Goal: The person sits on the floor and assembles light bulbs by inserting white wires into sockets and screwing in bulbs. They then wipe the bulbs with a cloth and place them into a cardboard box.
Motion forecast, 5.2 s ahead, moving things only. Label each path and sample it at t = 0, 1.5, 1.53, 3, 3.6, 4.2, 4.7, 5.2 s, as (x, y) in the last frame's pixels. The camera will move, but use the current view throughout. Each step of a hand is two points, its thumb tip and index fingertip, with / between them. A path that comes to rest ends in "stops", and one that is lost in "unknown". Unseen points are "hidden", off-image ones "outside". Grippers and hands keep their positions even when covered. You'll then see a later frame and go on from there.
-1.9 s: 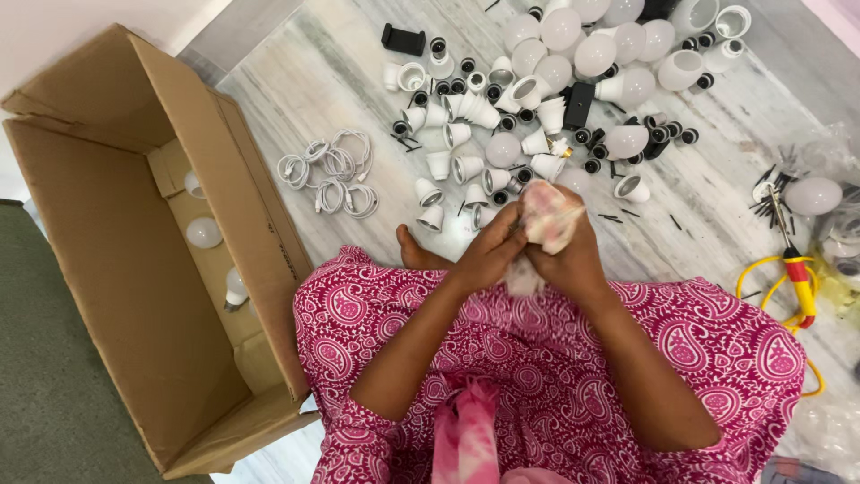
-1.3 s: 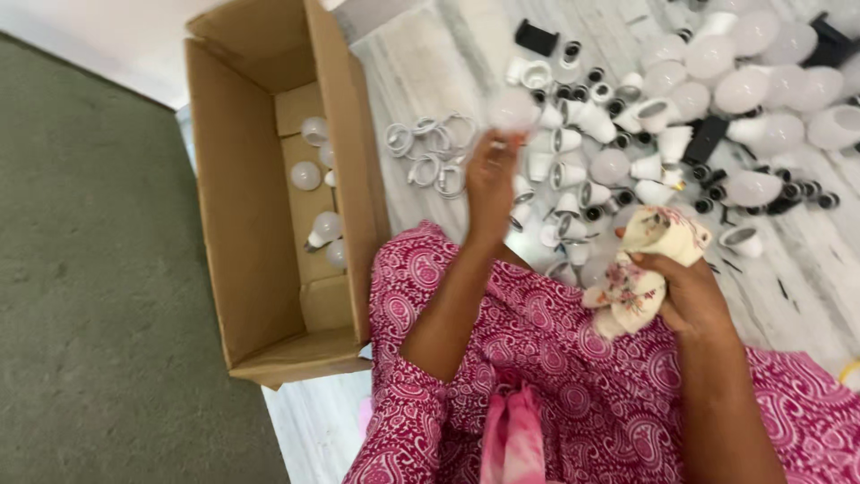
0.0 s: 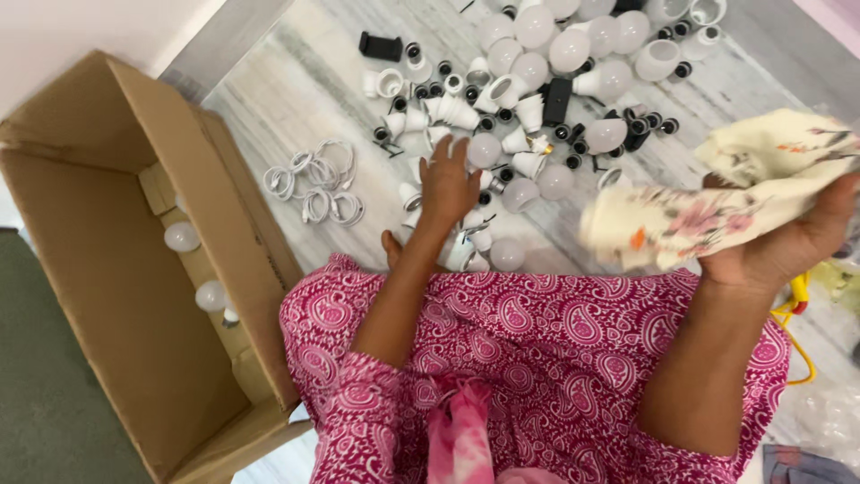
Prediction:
cream floral cloth: (719, 202) (610, 205) (605, 205) (402, 206) (412, 187) (383, 180) (480, 249) (533, 244)
frosted white bulb dome: (484, 151) (463, 249) (472, 255) (343, 231) (351, 206) (328, 204) (410, 261) (437, 271)
left hand: (480, 173)/(463, 137) (462, 221)/(491, 231) (473, 231)/(501, 240) (314, 210)/(351, 218) (322, 182)/(354, 177) (293, 181)/(333, 175) (390, 233)/(426, 241) (448, 267)/(467, 272)
right hand: (836, 188)/(801, 150) (660, 177)/(633, 142) (650, 180)/(623, 143) (575, 274)/(564, 286) (564, 213)/(566, 210) (815, 235)/(829, 221) (587, 240)/(588, 186) (562, 224)/(545, 222)

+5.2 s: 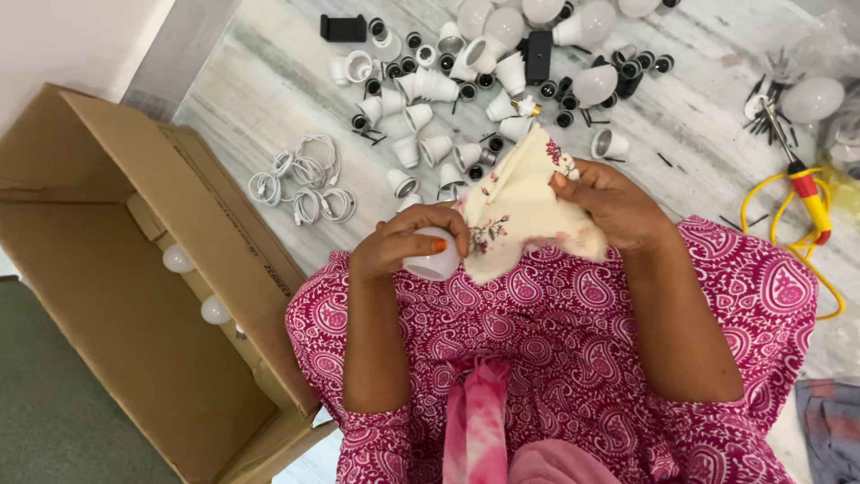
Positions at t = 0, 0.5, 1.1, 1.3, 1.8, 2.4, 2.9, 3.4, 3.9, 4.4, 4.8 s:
cream floral cloth: (527, 208) (586, 181) (489, 265) (481, 268) (480, 231) (481, 204) (497, 251) (526, 186) (510, 202) (537, 167) (481, 213)
frosted white bulb dome: (431, 254) (432, 179) (455, 238) (451, 233) (451, 228) (459, 229) (465, 218) (437, 166) (528, 172) (519, 182) (407, 148)
left hand: (440, 250)/(462, 250) (406, 162)/(436, 154) (463, 204)/(461, 215) (462, 195)/(476, 186) (443, 191)/(448, 210) (453, 188)/(462, 206) (447, 187)/(467, 188) (403, 155)/(418, 162) (502, 204)/(515, 183) (511, 204)/(514, 178) (394, 215)/(389, 200)
right hand: (555, 181)/(538, 182) (601, 151)/(586, 161) (472, 291)/(461, 264) (465, 283)/(455, 257) (470, 282)/(454, 248) (484, 271)/(467, 245) (495, 235)/(487, 219) (558, 168)/(543, 161) (511, 204)/(505, 163) (544, 158)/(557, 148) (487, 178)/(483, 182)

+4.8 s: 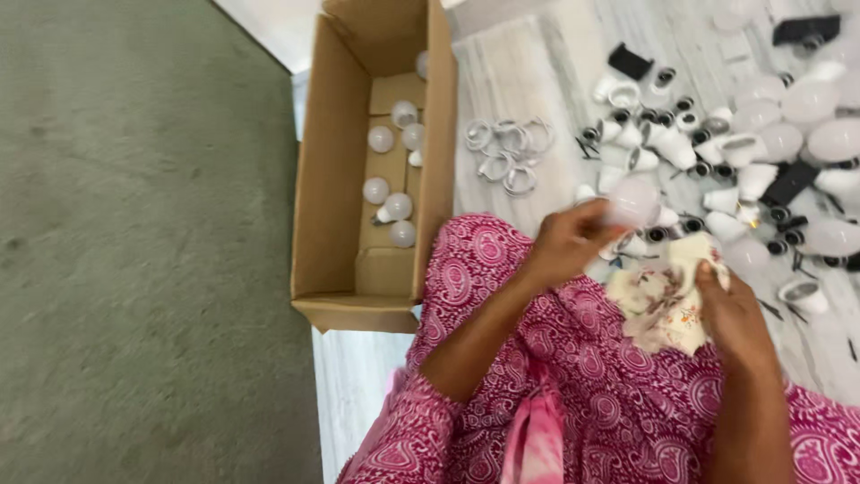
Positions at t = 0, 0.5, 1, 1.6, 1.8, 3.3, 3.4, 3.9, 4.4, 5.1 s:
cream floral cloth: (668, 296) (769, 294) outside outside outside (698, 289) (690, 282) (688, 284) (720, 277) (763, 267)
frosted white bulb dome: (633, 202) (508, 211) (405, 218) stops
frosted white bulb dome: (672, 316) (672, 316) (672, 316) (718, 284) (737, 271) (719, 239) (749, 221) (706, 232) (737, 229) (725, 205)
left hand: (617, 239)/(618, 225) (363, 197)/(349, 181) (697, 285)/(708, 263) (680, 311)/(711, 297) (753, 251)/(755, 259) (756, 217)/(763, 220) (739, 225)/(776, 197) (712, 185)/(717, 215) (733, 238)/(761, 211) (713, 203)/(718, 200)
right hand: (708, 274)/(690, 275) outside/(829, 265) outside outside outside (679, 283)/(683, 260) (710, 277)/(710, 251) (684, 285)/(674, 261) (699, 277)/(691, 257) (811, 269)/(786, 251)

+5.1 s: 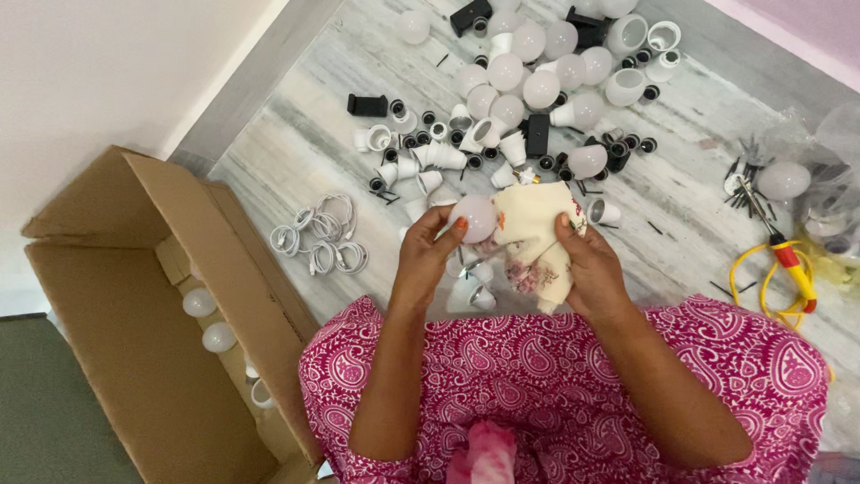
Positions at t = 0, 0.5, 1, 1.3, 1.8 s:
cream floral cloth: (537, 239) (521, 229) (523, 226) (502, 300) (501, 298)
frosted white bulb dome: (473, 218) (518, 240) (513, 241) (412, 169) (177, 328)
left hand: (464, 223)/(468, 214) (516, 260)/(517, 244) (513, 260)/(506, 236) (418, 196)/(404, 176) (160, 339)/(171, 308)
right hand: (563, 222)/(542, 215) (511, 261)/(514, 207) (509, 260)/(513, 212) (487, 277)/(479, 255) (480, 272)/(474, 267)

